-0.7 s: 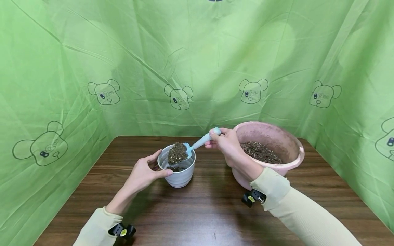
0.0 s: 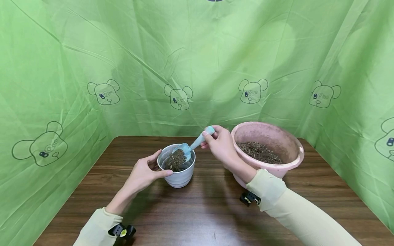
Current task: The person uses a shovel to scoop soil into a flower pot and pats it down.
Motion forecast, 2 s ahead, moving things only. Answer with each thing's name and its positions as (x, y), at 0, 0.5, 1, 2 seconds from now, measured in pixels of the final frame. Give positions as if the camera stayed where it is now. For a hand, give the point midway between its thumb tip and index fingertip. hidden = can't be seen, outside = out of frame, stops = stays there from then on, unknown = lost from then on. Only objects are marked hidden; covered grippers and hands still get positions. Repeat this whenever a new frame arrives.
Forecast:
light blue plastic shovel: (193, 146) (191, 146) (189, 147) (210, 133)
left hand: (165, 161) (165, 161) (165, 161) (165, 151)
right hand: (202, 132) (198, 132) (193, 136) (229, 118)

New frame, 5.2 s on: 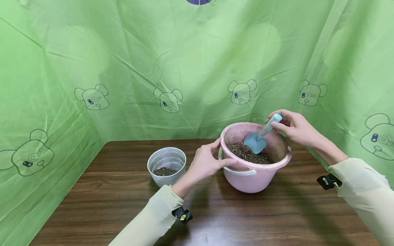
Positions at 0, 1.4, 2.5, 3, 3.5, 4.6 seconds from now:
light blue plastic shovel: (262, 135) (264, 142) (262, 148) stops
right hand: (271, 122) (270, 127) (271, 129) (271, 131) (271, 132) (273, 133)

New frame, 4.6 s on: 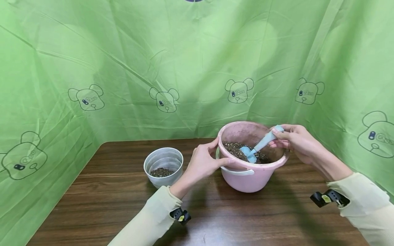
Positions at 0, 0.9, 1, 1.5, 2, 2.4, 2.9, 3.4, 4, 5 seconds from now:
light blue plastic shovel: (257, 148) (256, 149) (257, 148) (259, 146) (258, 146) (261, 143) (264, 137) (266, 132) (268, 127) (258, 123)
left hand: (227, 147) (226, 147) (226, 146) (226, 146) (226, 146) (226, 147) (226, 147) (226, 146) (223, 145) (217, 143)
right hand: (271, 133) (270, 134) (271, 135) (275, 132) (274, 133) (280, 131) (286, 126) (289, 121) (292, 116) (284, 112)

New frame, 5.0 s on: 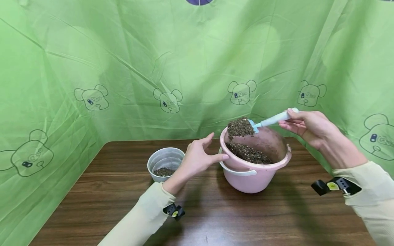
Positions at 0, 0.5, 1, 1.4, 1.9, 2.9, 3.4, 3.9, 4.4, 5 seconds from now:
light blue plastic shovel: (261, 124) (257, 124) (241, 123) (227, 123) (214, 126) (194, 137) (189, 140) (187, 143) (187, 146) (185, 148)
left hand: (220, 143) (218, 143) (200, 141) (183, 141) (163, 145) (151, 160) (151, 164) stops
right hand: (287, 113) (282, 113) (264, 110) (249, 109) (235, 112) (212, 123) (205, 126) (202, 128) (201, 130) (198, 131)

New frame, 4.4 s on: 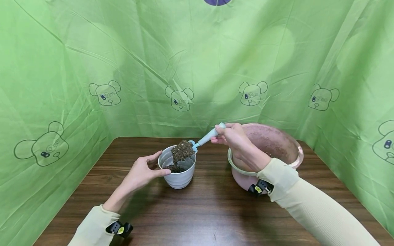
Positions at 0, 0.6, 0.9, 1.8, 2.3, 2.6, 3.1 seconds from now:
light blue plastic shovel: (198, 144) (197, 146) (196, 147) (196, 144) (198, 143) (204, 138) (244, 124)
left hand: (164, 162) (164, 162) (164, 162) (163, 162) (164, 162) (163, 162) (170, 144)
right hand: (213, 129) (209, 130) (208, 130) (204, 128) (209, 126) (220, 122) (266, 108)

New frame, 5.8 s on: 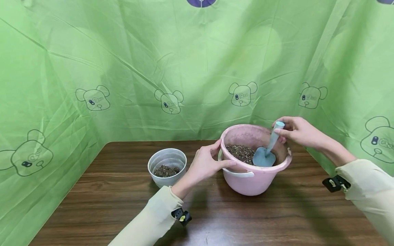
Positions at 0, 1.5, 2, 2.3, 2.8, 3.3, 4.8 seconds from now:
light blue plastic shovel: (270, 148) (258, 148) (256, 148) (253, 145) stops
right hand: (275, 130) (268, 130) (268, 130) (265, 128) (266, 131) (266, 132) (265, 134)

